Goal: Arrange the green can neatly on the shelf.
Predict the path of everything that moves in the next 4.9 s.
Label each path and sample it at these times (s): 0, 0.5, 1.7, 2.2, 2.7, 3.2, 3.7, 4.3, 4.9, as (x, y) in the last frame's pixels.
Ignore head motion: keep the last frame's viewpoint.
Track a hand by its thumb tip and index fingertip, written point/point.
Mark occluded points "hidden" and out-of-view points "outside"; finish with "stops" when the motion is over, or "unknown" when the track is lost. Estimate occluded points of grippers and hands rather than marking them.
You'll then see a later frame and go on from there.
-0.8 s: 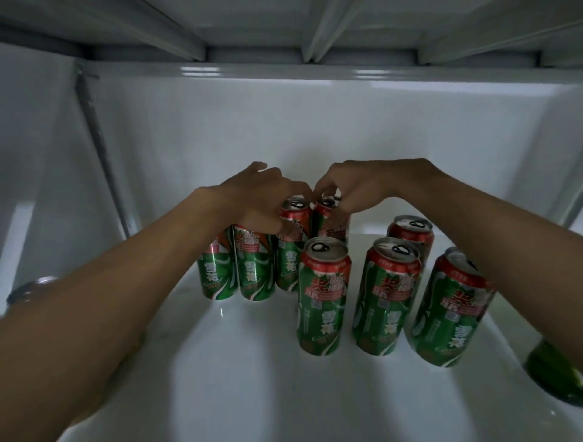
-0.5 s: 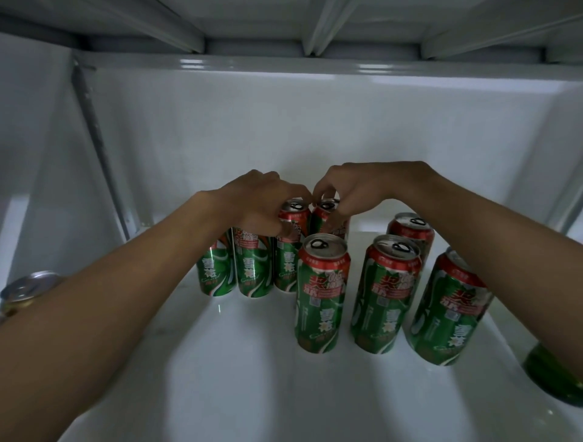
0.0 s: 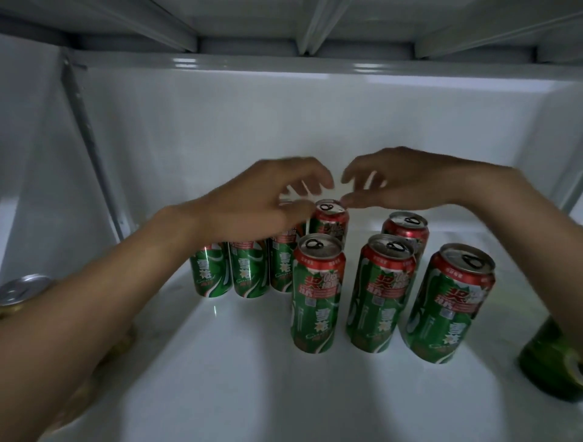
green can with red top: (316, 294) (308, 295) (133, 310) (145, 286) (162, 276) (165, 284) (172, 286) (180, 278) (180, 278)
green can with red top: (380, 293) (376, 295) (255, 303) (233, 281) (243, 273) (247, 279) (235, 280) (237, 285) (237, 285)
left hand: (317, 208)/(333, 185) (332, 287)/(340, 238) (133, 309)/(152, 244) (152, 286)/(175, 233) (176, 273)/(194, 224) (181, 277)/(205, 237) (197, 275)/(213, 242) (197, 257)/(214, 218) (382, 231)/(397, 205)
right hand: (337, 203)/(335, 183) (378, 294)/(370, 269) (215, 309)/(221, 240) (203, 282)/(200, 243) (224, 262)/(217, 225) (237, 265)/(227, 228) (220, 272)/(214, 231) (223, 238)/(232, 199) (432, 236)/(440, 236)

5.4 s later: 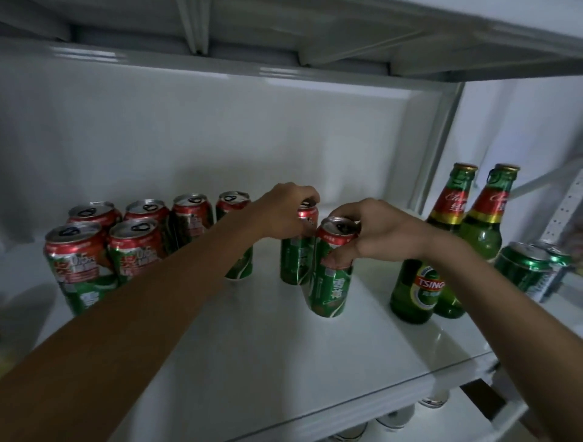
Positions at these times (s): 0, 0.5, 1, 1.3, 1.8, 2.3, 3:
green can with red top: (332, 268) (313, 254) (248, 246) (227, 251) (223, 256) (219, 259) (218, 260)
green can with red top: (298, 243) (267, 234) (207, 241) (189, 250) (186, 261) (184, 266) (172, 264)
left hand: (310, 233)/(313, 205) (282, 219)/(289, 187) (217, 224)/(228, 189) (199, 235)/(213, 197) (201, 249)/(215, 209) (204, 253)/(216, 217) (127, 246)/(147, 198)
right hand: (327, 263)/(326, 241) (301, 241)/(307, 227) (233, 232)/(242, 219) (214, 238)/(223, 223) (215, 251)/(229, 233) (219, 252)/(214, 228) (218, 218)/(219, 186)

